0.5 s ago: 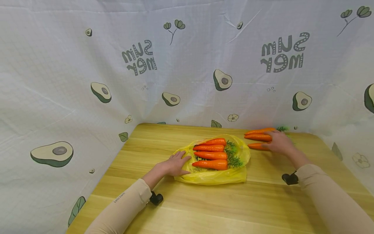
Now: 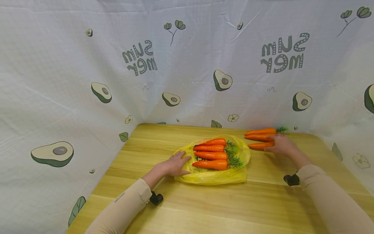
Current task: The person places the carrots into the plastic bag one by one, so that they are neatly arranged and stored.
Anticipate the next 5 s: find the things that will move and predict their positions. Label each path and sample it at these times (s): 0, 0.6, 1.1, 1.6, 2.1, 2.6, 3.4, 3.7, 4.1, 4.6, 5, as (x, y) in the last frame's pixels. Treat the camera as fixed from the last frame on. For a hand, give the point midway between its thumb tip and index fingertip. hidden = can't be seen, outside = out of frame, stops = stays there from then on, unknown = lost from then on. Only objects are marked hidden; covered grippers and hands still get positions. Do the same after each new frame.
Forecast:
orange carrot with green top: (261, 146) (262, 146) (262, 146) (261, 145) (260, 143) (257, 140) (247, 135) (243, 134) (235, 135) (225, 136) (219, 139)
right hand: (271, 146) (277, 149) (277, 148) (277, 148) (276, 146) (271, 143) (261, 137) (257, 136) (249, 136) (239, 137) (233, 139)

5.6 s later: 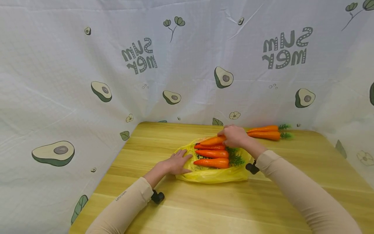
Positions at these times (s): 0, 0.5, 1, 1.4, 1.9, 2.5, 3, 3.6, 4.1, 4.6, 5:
orange carrot with green top: (265, 135) (265, 135) (265, 135) (265, 135) (265, 135) (265, 135) (265, 135) (265, 135) (265, 135) (257, 133) (259, 134)
orange carrot with green top: (264, 129) (264, 129) (264, 129) (264, 129) (264, 129) (264, 129) (264, 129) (264, 129) (259, 129) stops
right hand: (228, 140) (225, 139) (224, 140) (225, 139) (230, 135) (246, 130) (254, 129) (262, 130) (267, 132) (267, 135) (271, 136)

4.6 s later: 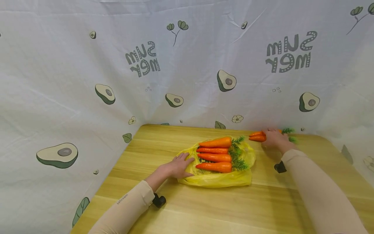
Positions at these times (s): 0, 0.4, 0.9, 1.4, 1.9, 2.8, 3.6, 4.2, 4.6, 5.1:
orange carrot with green top: (260, 138) (261, 140) (264, 143) (266, 147) (266, 148) (268, 149) (271, 151) stops
orange carrot with green top: (259, 134) (260, 135) (263, 138) (265, 141) (266, 142) (269, 145) stops
right hand: (270, 138) (274, 140) (277, 141) (276, 144) unknown

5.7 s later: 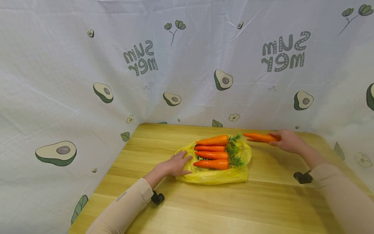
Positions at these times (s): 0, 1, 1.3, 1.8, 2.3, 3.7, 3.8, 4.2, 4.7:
orange carrot with green top: (261, 137) (254, 131) (248, 132) (233, 136) (223, 139) (213, 147) stops
right hand: (277, 140) (270, 134) (262, 134) (248, 137) (237, 141) (226, 148) (226, 149) (227, 148) (239, 137)

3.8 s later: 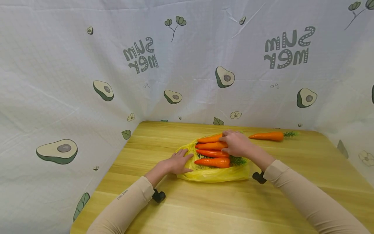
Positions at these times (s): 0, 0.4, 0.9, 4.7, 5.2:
right hand: (227, 147) (228, 146) (240, 136) (213, 163) (284, 140)

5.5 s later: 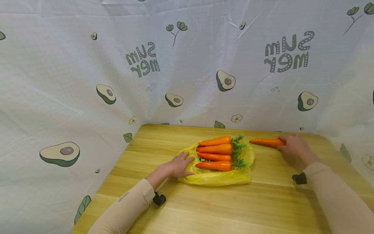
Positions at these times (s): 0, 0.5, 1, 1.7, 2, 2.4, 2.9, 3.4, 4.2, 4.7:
orange carrot with green top: (269, 142) (269, 142) (268, 140) (266, 137) (264, 135) (262, 134) (257, 133) (248, 136) (231, 145) (221, 150)
right hand: (288, 143) (288, 144) (288, 142) (284, 140) (284, 138) (281, 136) (275, 136) (266, 138) (250, 147) (239, 154)

